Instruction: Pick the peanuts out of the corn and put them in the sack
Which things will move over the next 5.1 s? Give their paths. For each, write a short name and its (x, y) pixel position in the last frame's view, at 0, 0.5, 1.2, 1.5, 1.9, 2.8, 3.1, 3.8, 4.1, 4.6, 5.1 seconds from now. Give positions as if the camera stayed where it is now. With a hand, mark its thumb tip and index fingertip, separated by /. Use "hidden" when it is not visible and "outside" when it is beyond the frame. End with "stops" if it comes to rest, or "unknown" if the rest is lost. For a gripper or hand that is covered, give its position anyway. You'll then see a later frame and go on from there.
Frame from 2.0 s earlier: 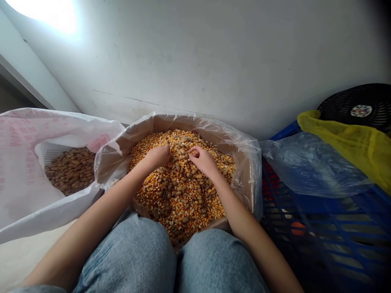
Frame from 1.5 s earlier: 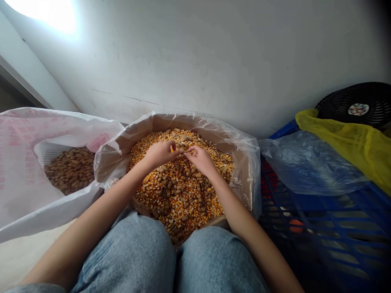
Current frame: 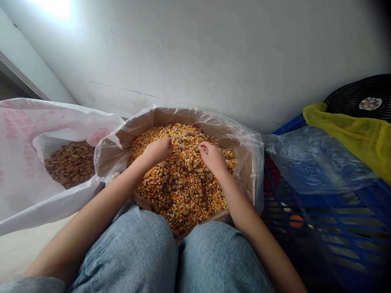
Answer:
handful of peanuts: (172, 139) (165, 140) (162, 142) (161, 142) (150, 135) (155, 133) (157, 134) (162, 135) (160, 136) (171, 141) (156, 124)
handful of peanuts: (203, 150) (217, 144) (205, 154) (210, 151) (220, 145) (200, 152) (185, 146) (205, 148) (203, 149) (198, 153) (200, 153)
left hand: (176, 145)/(171, 148) (171, 131)/(173, 137) (158, 158)/(156, 161) (163, 137)/(163, 144) (155, 124)/(153, 128) (159, 129)/(158, 132) (164, 150)/(159, 146) (170, 135)/(167, 139) (164, 125)/(165, 131) (177, 143)/(172, 142) (157, 111)/(164, 117)
right hand: (198, 147)/(198, 149) (218, 133)/(213, 138) (203, 153)/(201, 153) (209, 139)/(206, 142) (225, 135)/(220, 138) (197, 141)/(196, 144) (182, 148)/(182, 143) (205, 138)/(203, 138) (203, 138)/(200, 140) (194, 142)/(191, 145) (188, 143)/(186, 142)

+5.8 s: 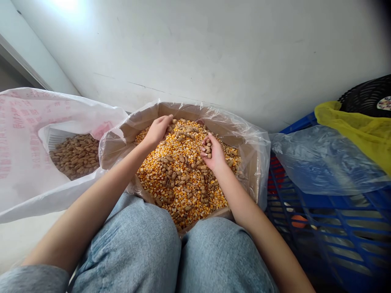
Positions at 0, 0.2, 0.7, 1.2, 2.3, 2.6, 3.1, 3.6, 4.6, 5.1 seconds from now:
handful of peanuts: (170, 125) (179, 133) (179, 138) (167, 125) (177, 140) (79, 129) hidden hidden hidden hidden
handful of peanuts: (208, 149) (202, 146) (197, 137) (208, 143) (204, 149) (201, 148) (72, 132) hidden hidden hidden
left hand: (174, 116)/(175, 125) (183, 131)/(177, 140) (184, 140)/(180, 139) (169, 114)/(171, 120) (183, 143)/(178, 144) (93, 128)/(93, 130) (26, 147)/(38, 142) (154, 162)/(156, 157) (159, 160)/(161, 162) (164, 158)/(163, 156)
right hand: (209, 133)/(206, 140) (199, 137)/(196, 137) (194, 136)/(194, 137) (212, 132)/(206, 134) (202, 134)/(203, 142) (199, 136)/(199, 143) (62, 111)/(68, 112) (175, 159)/(172, 157) (195, 143)/(192, 146) (198, 146)/(195, 149)

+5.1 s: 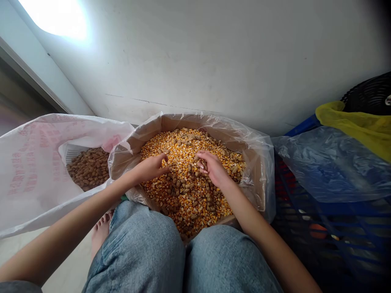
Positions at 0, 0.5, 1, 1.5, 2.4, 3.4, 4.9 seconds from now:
handful of peanuts: (164, 164) (157, 164) (160, 160) (164, 155) (165, 163) (196, 161) (172, 135)
handful of peanuts: (202, 165) (197, 166) (207, 166) (219, 166) (209, 166) (212, 171) (188, 136)
left hand: (167, 167)/(167, 165) (166, 159)/(162, 166) (179, 180)/(168, 183) (164, 147)/(170, 154) (171, 165)/(168, 170) (198, 166)/(198, 165) (174, 133)/(172, 138)
right hand: (198, 154)/(196, 157) (191, 165)/(194, 169) (190, 180)/(191, 172) (215, 151)/(214, 163) (202, 166)/(207, 170) (207, 177)/(208, 175) (181, 136)/(183, 139)

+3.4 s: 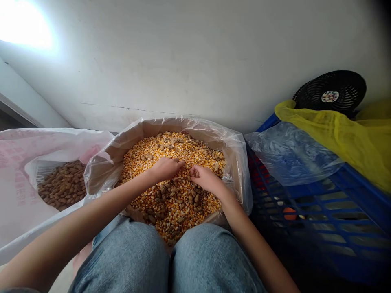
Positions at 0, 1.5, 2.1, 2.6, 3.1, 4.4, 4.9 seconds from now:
handful of peanuts: (180, 164) (155, 141) (126, 143) (93, 146) hidden hidden hidden
handful of peanuts: (195, 173) (170, 141) hidden hidden hidden (62, 161) hidden
left hand: (182, 169)/(182, 168) (156, 139)/(155, 144) (164, 147)/(159, 149) (105, 149)/(100, 154) unknown
right hand: (191, 179)/(192, 176) (162, 141)/(165, 143) (173, 144)/(174, 141) (171, 148)/(169, 146) (166, 148)/(167, 146) (50, 128)/(56, 143) (148, 138)/(151, 138)

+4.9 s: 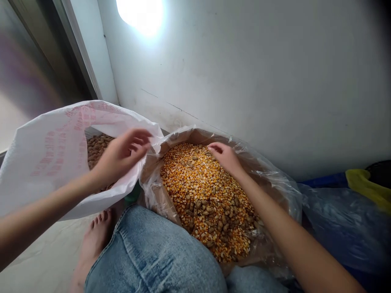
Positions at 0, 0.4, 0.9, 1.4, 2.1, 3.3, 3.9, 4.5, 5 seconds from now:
handful of peanuts: hidden hidden (190, 148) (198, 147) (211, 149) (207, 135) (203, 136) (199, 136) (193, 139)
handful of peanuts: hidden hidden (223, 157) (241, 156) (243, 156) (238, 149) (232, 151) (226, 152) (228, 149)
left hand: (150, 148)/(154, 138) (185, 162)/(185, 164) (193, 145)/(197, 149) (204, 146)/(202, 151) (214, 155)/(210, 153) (213, 132)/(215, 132) (203, 149)/(195, 150) (202, 131)/(201, 134) (199, 141)/(195, 143)
right hand: (206, 147)/(205, 147) (202, 150)/(203, 150) (217, 158)/(220, 157) (247, 146)/(244, 152) (249, 147)/(242, 149) (238, 141)/(235, 145) (214, 147)/(216, 149) (225, 141)/(224, 148) (209, 151)/(211, 153)

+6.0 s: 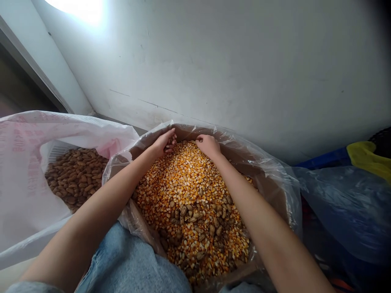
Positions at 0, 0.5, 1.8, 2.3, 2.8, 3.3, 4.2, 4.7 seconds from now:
handful of peanuts: (170, 142) hidden (47, 172) hidden hidden hidden hidden hidden
handful of peanuts: (200, 140) (208, 142) (85, 153) hidden hidden hidden hidden hidden
left hand: (175, 131)/(176, 138) (189, 144)/(186, 146) (32, 156)/(50, 157) (60, 157)/(67, 147) (188, 207)/(199, 208) (178, 167)/(184, 162) (227, 211)/(230, 205) (205, 149)/(205, 146)
right hand: (196, 141)/(196, 142) (204, 141)/(204, 143) (70, 130)/(75, 137) (203, 161)/(197, 161) (193, 266)/(184, 265) (189, 189)/(178, 187) (242, 168)/(233, 166) (238, 170)/(232, 165)

